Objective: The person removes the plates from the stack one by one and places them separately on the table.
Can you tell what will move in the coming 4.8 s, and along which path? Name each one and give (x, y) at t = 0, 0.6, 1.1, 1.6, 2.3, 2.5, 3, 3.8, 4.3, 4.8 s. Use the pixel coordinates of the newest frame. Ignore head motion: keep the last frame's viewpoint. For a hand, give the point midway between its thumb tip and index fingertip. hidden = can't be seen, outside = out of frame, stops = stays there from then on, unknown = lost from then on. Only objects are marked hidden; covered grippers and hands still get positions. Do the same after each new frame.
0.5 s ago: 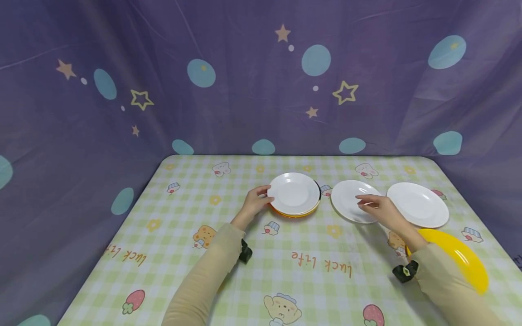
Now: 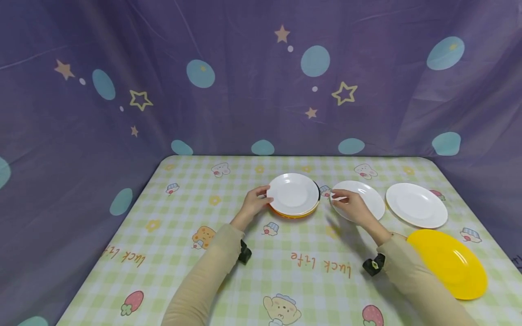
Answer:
white plate: (293, 194) (293, 194) (293, 194) (293, 194) (294, 194) (297, 194) (300, 195) (307, 195) (314, 197) (325, 203)
right hand: (326, 196) (313, 192) (310, 192) (309, 192) (312, 193) (315, 192) (317, 192) (325, 192) (333, 193) (344, 196)

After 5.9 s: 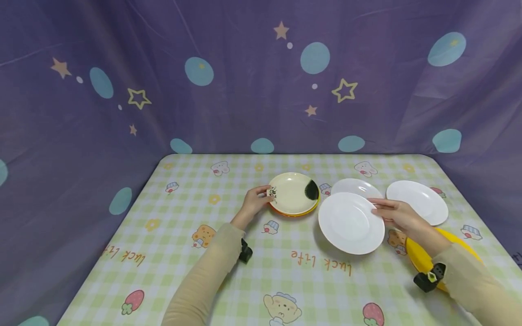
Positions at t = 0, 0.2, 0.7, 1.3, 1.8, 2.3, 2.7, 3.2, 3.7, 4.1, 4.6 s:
white plate: (352, 223) (357, 228) (366, 238) (373, 248) (374, 253) stops
right hand: (362, 204) (365, 207) (370, 214) (372, 220) (372, 225) (372, 227) (372, 228) (371, 229) (372, 229) (370, 221) (355, 210)

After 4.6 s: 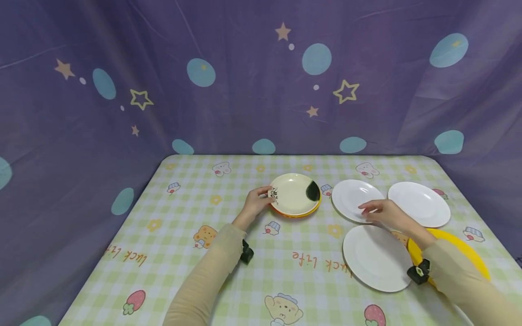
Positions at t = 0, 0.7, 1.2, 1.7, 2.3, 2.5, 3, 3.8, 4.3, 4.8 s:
cream plate with dark green patch: (294, 194) (294, 194) (294, 194) (294, 193) (293, 193) (292, 194) (289, 195) (276, 189) (260, 186) (247, 187)
left hand: (268, 193) (268, 193) (267, 192) (266, 193) (265, 193) (263, 193) (259, 192) (246, 190) (231, 188) (218, 190)
right hand: (357, 211) (332, 199) (321, 196) (316, 193) (314, 192) stops

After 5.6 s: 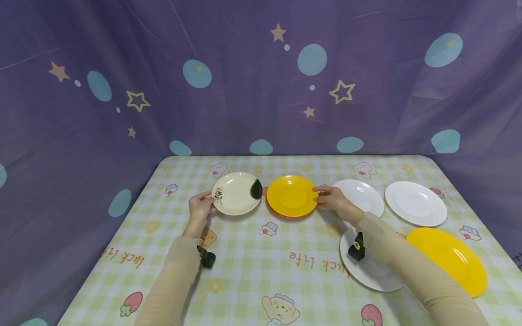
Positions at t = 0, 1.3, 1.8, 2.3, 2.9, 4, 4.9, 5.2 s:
left hand: (207, 195) (207, 196) (208, 197) (208, 190) (227, 188) (259, 189) (264, 192) (265, 192)

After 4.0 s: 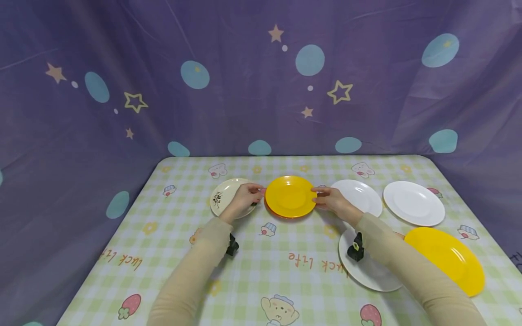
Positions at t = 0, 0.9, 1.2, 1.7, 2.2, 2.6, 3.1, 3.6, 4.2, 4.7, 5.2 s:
small yellow plate: (290, 197) (290, 197) (290, 197) (290, 197) (290, 197) (289, 197) (284, 196) (276, 195) (264, 196) (250, 194) (235, 195)
left hand: (258, 190) (263, 193) (264, 192) (263, 192) (262, 192) (261, 192) (254, 190) (247, 189) (236, 191) (221, 192) (206, 193)

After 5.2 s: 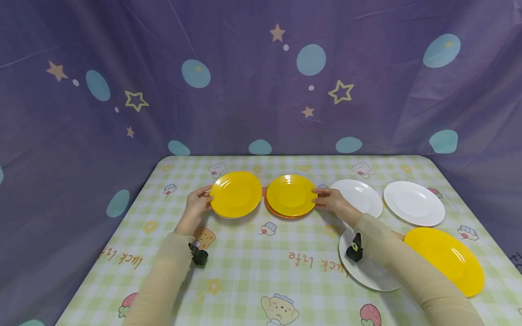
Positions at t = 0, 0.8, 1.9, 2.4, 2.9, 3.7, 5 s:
small yellow plate: (236, 194) (209, 195) (183, 199) stops
left hand: (206, 192) (178, 196) (151, 203) (150, 204) (152, 205) (155, 207) (194, 184)

